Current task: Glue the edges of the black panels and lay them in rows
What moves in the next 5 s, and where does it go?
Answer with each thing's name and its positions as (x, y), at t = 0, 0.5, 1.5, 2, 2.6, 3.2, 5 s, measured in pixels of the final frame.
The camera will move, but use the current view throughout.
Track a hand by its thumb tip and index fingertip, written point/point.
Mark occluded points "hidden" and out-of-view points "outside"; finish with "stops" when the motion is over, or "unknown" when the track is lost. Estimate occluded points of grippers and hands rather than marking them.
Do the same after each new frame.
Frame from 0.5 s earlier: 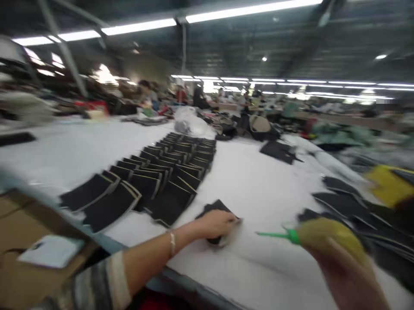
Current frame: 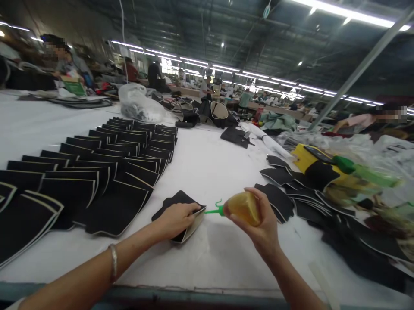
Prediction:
glue squeeze bottle with green nozzle: (242, 209) (238, 211) (239, 209) (238, 215) (234, 226) (236, 224) hidden
black fabric panel: (179, 215) (180, 214) (180, 214) (180, 216) (179, 217) (179, 217) (101, 227)
left hand: (193, 214)/(203, 210) (193, 215)/(204, 209) (193, 218)/(202, 209) (194, 218)/(203, 209) (194, 217)/(203, 211) (196, 217)/(203, 212) (93, 204)/(89, 215)
right hand: (233, 213)/(247, 190) (225, 217)/(237, 192) (228, 212)/(239, 193) (228, 220)/(240, 200) (225, 233)/(236, 209) (228, 229)/(239, 206) unknown

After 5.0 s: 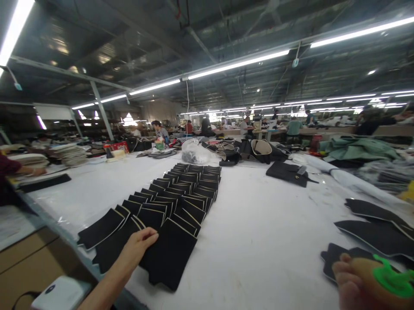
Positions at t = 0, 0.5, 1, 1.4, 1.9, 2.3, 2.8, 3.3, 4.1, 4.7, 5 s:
glue squeeze bottle with green nozzle: hidden hidden hidden hidden outside outside outside outside (324, 293) outside outside
black fabric panel: (340, 260) (340, 260) (340, 260) (405, 292) (258, 295) (246, 276) (243, 273) (240, 267) (239, 266) (239, 268) (239, 270)
left hand: (163, 233)/(159, 241) (162, 230)/(163, 224) outside/(316, 304) (334, 271)/(349, 268) (248, 248)/(259, 252) outside/(256, 286) (252, 306)/(254, 291) (255, 276)/(260, 281) (255, 281)/(262, 269) (256, 286)/(261, 268) (254, 286)/(260, 268)

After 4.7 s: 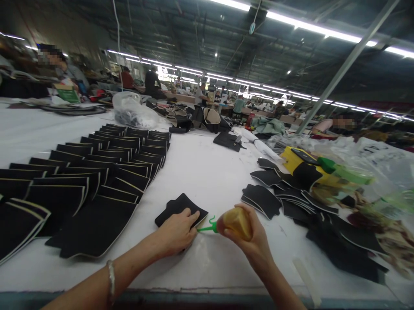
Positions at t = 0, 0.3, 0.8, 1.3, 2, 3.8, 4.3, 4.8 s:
glue squeeze bottle with green nozzle: (235, 224) (233, 230) (237, 227) (229, 242) (238, 228) hidden hidden (296, 192)
black fabric panel: (181, 217) (181, 218) (181, 218) (181, 219) (181, 218) (188, 153) (182, 142) (180, 140)
left hand: (195, 225)/(200, 212) (193, 226)/(199, 212) (193, 225)/(199, 213) (193, 226)/(198, 213) (194, 226)/(198, 213) (189, 150)/(189, 153) (184, 138)/(182, 140) unknown
right hand: (227, 225)/(238, 206) (226, 230)/(236, 209) (227, 236)/(238, 214) (224, 246)/(234, 220) (230, 235)/(241, 213) unknown

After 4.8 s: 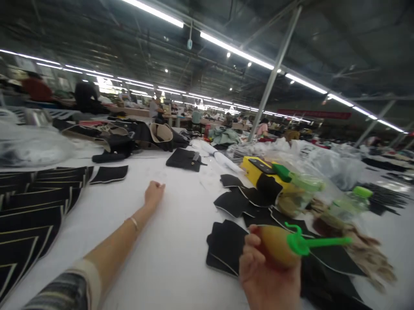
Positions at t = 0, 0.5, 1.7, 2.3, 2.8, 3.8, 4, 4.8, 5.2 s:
glue squeeze bottle with green nozzle: (278, 246) (313, 265) (271, 277) (252, 285) outside outside outside outside outside
black fabric panel: (230, 244) (236, 289) outside outside outside outside outside outside outside
right hand: (291, 250)/(259, 229) (333, 266)/(293, 242) (296, 278)/(253, 254) (275, 291)/(237, 262) outside outside outside outside outside

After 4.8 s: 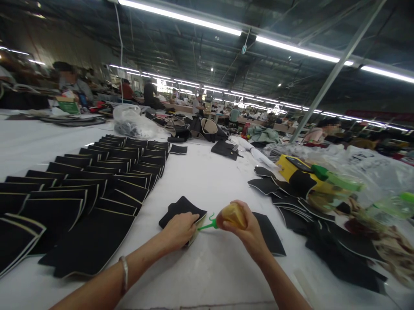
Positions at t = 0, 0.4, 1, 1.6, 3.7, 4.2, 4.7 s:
glue squeeze bottle with green nozzle: (232, 218) (232, 221) (232, 225) (237, 215) hidden (303, 204) (316, 213)
black fabric panel: (183, 217) (182, 218) (183, 218) (182, 219) hidden (178, 152) (178, 152)
black fabric panel: (265, 233) (265, 233) (265, 233) (265, 233) hidden (262, 226) (264, 198)

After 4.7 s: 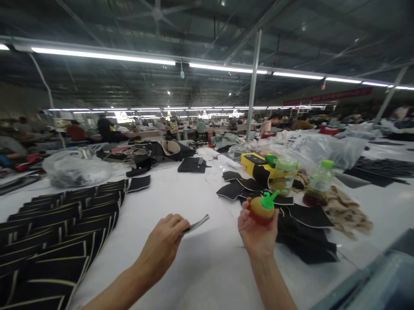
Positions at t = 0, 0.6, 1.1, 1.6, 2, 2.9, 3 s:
glue squeeze bottle with green nozzle: (262, 209) (214, 235) (217, 240) (217, 241) (200, 249) (187, 244) (188, 246)
black fabric panel: (193, 226) (124, 299) (117, 296) (113, 295) (109, 296) (104, 293) (104, 293)
left hand: (182, 236)/(191, 237) (154, 294)/(155, 270) (161, 288)/(161, 271) (156, 284)/(161, 278) (151, 273)/(157, 280) (152, 275)/(163, 269) (151, 276)/(163, 268)
right hand: (275, 208)/(251, 200) (217, 232)/(213, 223) (218, 239)/(215, 230) (217, 241)/(214, 232) (192, 255)/(205, 229) (177, 254)/(187, 228) (178, 255)/(188, 229)

